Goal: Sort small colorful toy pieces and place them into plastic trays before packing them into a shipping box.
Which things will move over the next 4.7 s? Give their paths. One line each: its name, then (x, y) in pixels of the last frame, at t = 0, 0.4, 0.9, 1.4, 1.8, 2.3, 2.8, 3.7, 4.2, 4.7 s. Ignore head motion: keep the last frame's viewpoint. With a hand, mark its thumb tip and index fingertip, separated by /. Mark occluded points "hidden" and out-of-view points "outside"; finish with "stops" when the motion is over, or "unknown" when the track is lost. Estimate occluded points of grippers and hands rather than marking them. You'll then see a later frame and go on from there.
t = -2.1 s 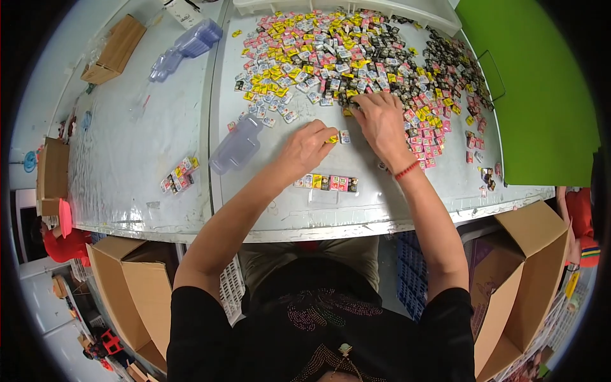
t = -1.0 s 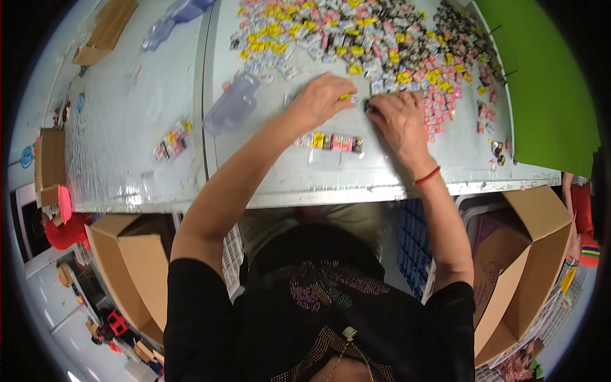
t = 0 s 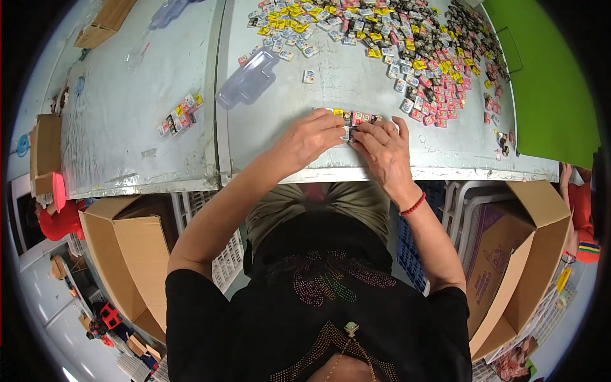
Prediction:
clear plastic tray: (348, 122) (348, 122) (352, 123) (349, 121) (359, 126) (225, 97) (190, 106) (184, 112) (194, 105) (178, 111)
yellow toy piece: hidden hidden hidden (338, 132) (355, 135) (220, 110) (187, 117) (180, 126) (191, 117) hidden
white toy piece: (346, 134) (348, 129) (347, 133) (347, 133) (361, 138) (221, 110) (189, 114) (181, 122) (194, 114) hidden
black toy piece: (353, 135) (355, 131) (357, 134) (357, 134) (368, 139) (268, 118) (191, 111) (179, 120) (188, 113) hidden
left hand: (337, 143)/(343, 131) (338, 140)/(342, 131) (342, 154)/(345, 116) (313, 119)/(307, 99) (337, 109)/(335, 100) (189, 100)/(193, 89) (161, 110)/(162, 105) (155, 125)/(155, 118) (167, 111)/(167, 105) (169, 104)/(167, 97)
right hand: (357, 143)/(358, 134) (358, 143)/(359, 134) (358, 142)/(368, 109) (355, 149)/(365, 111) (363, 147)/(372, 112) (370, 141)/(383, 105) (369, 141)/(380, 107) (191, 102)/(205, 72) (194, 83)/(215, 73) (193, 164)/(182, 142)

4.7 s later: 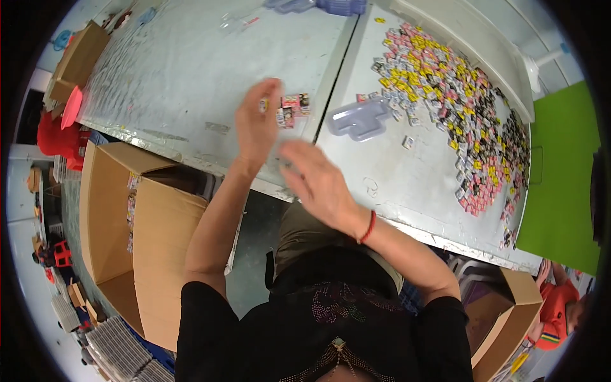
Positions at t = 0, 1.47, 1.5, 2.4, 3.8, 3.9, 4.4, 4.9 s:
stack of bluish empty plastic trays: (360, 119) (345, 105) (348, 104) (366, 100) (356, 104) stops
left hand: (279, 95)/(277, 86) (350, 125)/(353, 123) (352, 124)/(355, 122) (372, 116)/(368, 110) (405, 156)/(420, 137) (403, 154)/(417, 139) (403, 154)/(412, 144) (402, 165)/(412, 158)
right hand: (288, 168)/(288, 143) (366, 212)/(365, 204) (368, 212)/(367, 203) (381, 210)/(380, 203) (443, 164)/(453, 144) (439, 165)/(448, 147) (427, 169)/(431, 156) (429, 171)/(431, 163)

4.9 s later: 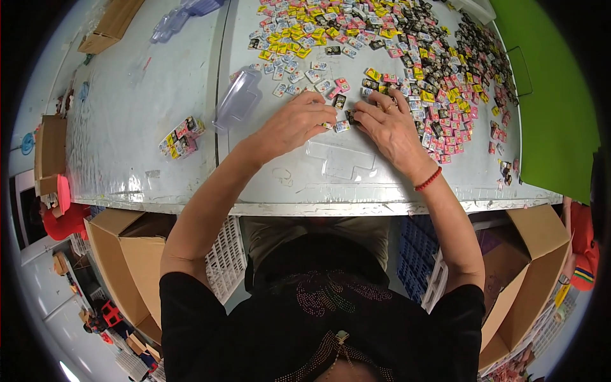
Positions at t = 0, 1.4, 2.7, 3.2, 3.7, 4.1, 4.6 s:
black toy piece: hidden hidden (363, 147) (370, 135) (378, 124) (378, 122) (370, 127)
left hand: (324, 132)/(333, 120) (331, 100)/(336, 87) (335, 138)/(343, 116) (358, 137)/(372, 117) (360, 136)/(367, 107) (363, 130)/(372, 115) (334, 127)/(340, 110)
right hand: (361, 126)/(359, 116) (341, 102)/(345, 93) (368, 152)/(366, 138) (390, 144)/(389, 136) (380, 133)/(383, 119) (380, 133)/(383, 121) (363, 103)/(365, 93)

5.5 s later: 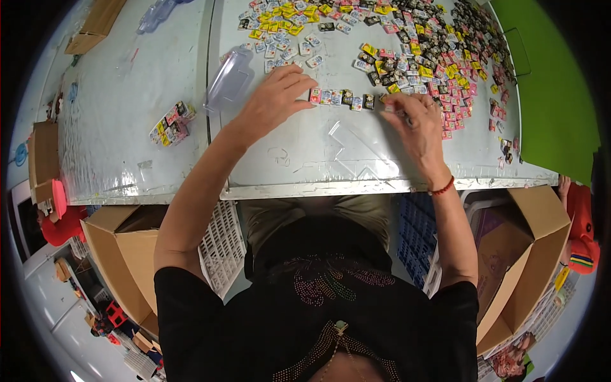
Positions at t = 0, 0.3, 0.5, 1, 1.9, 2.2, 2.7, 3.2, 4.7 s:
clear plastic tray: (359, 152) (359, 152) (359, 152) (359, 152) (359, 152) (359, 152) (352, 157) (345, 141) (345, 141)
pink toy piece: (390, 108) (381, 113) (375, 109) stops
left hand: (309, 107)/(314, 87) (309, 108)/(316, 90) (315, 110)/(320, 89) (349, 118)/(361, 92) (315, 111)/(324, 86) (322, 114)/(334, 88) (340, 180)/(350, 150) (316, 118)/(319, 90) (310, 110)/(318, 84)
right hand: (387, 114)/(391, 98) (378, 121)/(384, 104) (373, 118)/(381, 101) (370, 118)/(373, 96) (373, 114)/(374, 91) (370, 115)/(366, 86) (353, 193)/(355, 162) (373, 125)/(374, 98) (376, 112)/(374, 93)

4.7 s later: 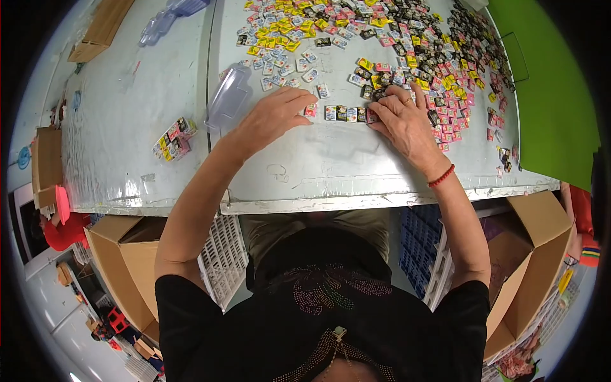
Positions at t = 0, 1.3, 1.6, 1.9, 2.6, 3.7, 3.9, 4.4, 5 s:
clear plastic tray: (344, 152) (344, 152) (344, 152) (344, 152) (344, 152) (347, 139) (352, 140) (352, 140) (347, 147)
black toy piece: (342, 113) (342, 113) (342, 113) (342, 113) (342, 113) (341, 133) (343, 136) hidden hidden
white toy piece: (351, 114) (341, 151) (344, 152) (344, 152) (344, 152) (351, 132) stops
black toy piece: (361, 115) (350, 150) (354, 145) (355, 144) (351, 140) (360, 133) (362, 131) (358, 132) (349, 134)
pink toy piece: (371, 117) hidden hidden hidden hidden hidden (377, 133) (369, 132) (359, 133)
left hand: (307, 124)/(314, 99) (326, 153)/(333, 140) (318, 151)/(323, 135) (317, 158)/(323, 145) (315, 143)/(322, 134) (340, 146)/(344, 115) (345, 153)/(351, 118) (351, 163)/(361, 125) (349, 175)/(356, 132)
right hand: (373, 125)/(371, 105) (357, 156)/(350, 138) (369, 151)/(366, 134) (366, 153)/(364, 138) (363, 152)/(363, 142) (360, 140)/(363, 125) (384, 137)/(384, 123) (384, 146)/(378, 127) (331, 92)/(328, 80)

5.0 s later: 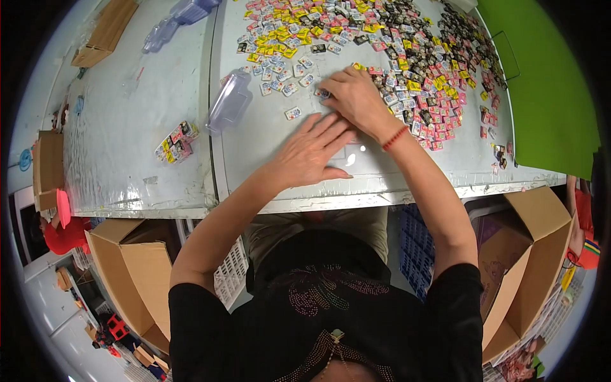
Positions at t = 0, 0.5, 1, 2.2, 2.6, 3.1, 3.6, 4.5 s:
clear plastic tray: (344, 148) (328, 143) (332, 141) (330, 144) (329, 143) (329, 143) (329, 143) (336, 152)
pink toy piece: (355, 134) (347, 136) (345, 133) (342, 139) (342, 138) (341, 137) (347, 142) (356, 150)
yellow toy piece: hidden hidden (378, 121) (357, 133) (353, 131) (351, 131) (352, 132) (366, 152)
left hand: (346, 176)/(352, 134) (321, 162)/(318, 121) (342, 154)/(352, 138) (341, 146)/(345, 131) (342, 146)/(346, 129) (343, 146)/(345, 124) (341, 146)/(347, 126) (330, 71)/(323, 40)
right hand: (328, 96)/(325, 84) (387, 117)/(388, 104) (382, 145)/(384, 135) (358, 139)/(361, 131) (356, 140)/(358, 137) (356, 140)/(357, 131) (355, 146)/(355, 131) (365, 59)/(364, 40)

